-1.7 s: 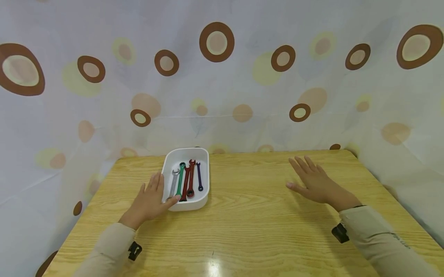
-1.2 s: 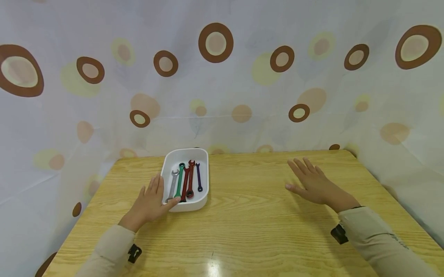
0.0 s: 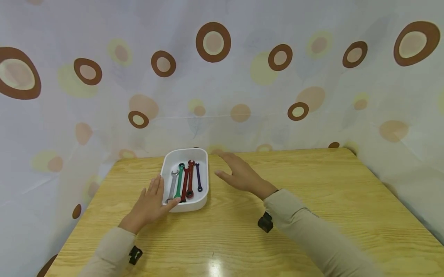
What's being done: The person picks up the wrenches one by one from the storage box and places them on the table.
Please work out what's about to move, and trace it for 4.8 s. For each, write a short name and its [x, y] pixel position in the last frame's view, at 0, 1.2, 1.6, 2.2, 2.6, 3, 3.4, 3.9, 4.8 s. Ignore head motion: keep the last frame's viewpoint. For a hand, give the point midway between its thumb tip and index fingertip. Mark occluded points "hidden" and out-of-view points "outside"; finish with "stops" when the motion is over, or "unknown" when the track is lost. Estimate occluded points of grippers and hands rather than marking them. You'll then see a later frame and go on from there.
orange-red wrench: [191, 178] [191, 178] [191, 178] [191, 176] [188, 176] [189, 176] [190, 176] [187, 173] [213, 160]
right hand: [222, 161] [192, 183] [193, 187] [195, 190] [194, 189] [194, 189] [194, 186] [195, 182] [219, 174]

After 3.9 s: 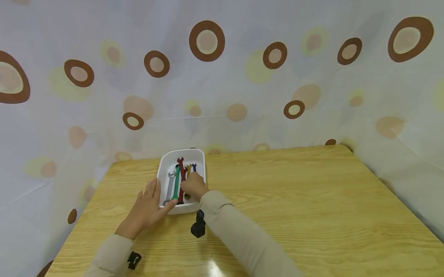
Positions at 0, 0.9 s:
orange-red wrench: [183, 174] [209, 160]
right hand: [192, 183] [216, 175]

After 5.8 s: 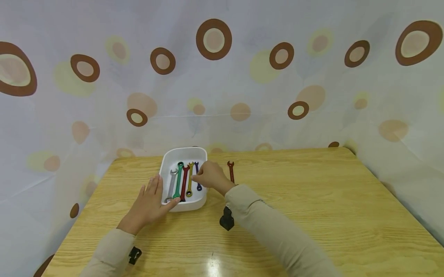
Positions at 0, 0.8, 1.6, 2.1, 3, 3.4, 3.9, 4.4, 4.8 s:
right hand: [201, 179] [193, 187] [192, 189] stops

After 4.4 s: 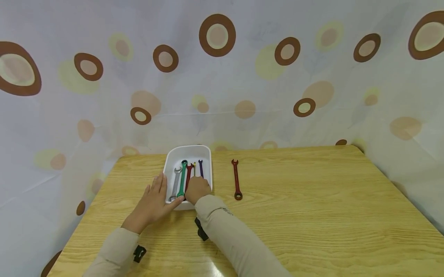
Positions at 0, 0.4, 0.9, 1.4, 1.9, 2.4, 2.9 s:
yellow wrench: [194, 175] [194, 174] [193, 174] [189, 177] [193, 169] [211, 161] [239, 168]
right hand: [197, 189] [197, 189] [196, 188] [194, 186] [199, 181] [218, 175] [243, 181]

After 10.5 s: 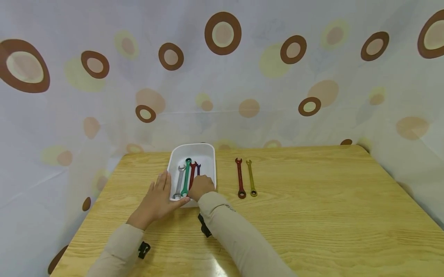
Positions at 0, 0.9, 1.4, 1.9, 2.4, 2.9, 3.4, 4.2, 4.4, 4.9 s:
purple wrench: [198, 173] [198, 173] [198, 173] [196, 172] [194, 169] [218, 159] [251, 166] [262, 178] stops
right hand: [200, 189] [201, 188] [201, 187] [200, 185] [203, 179] [226, 170] [260, 176] [268, 186] stops

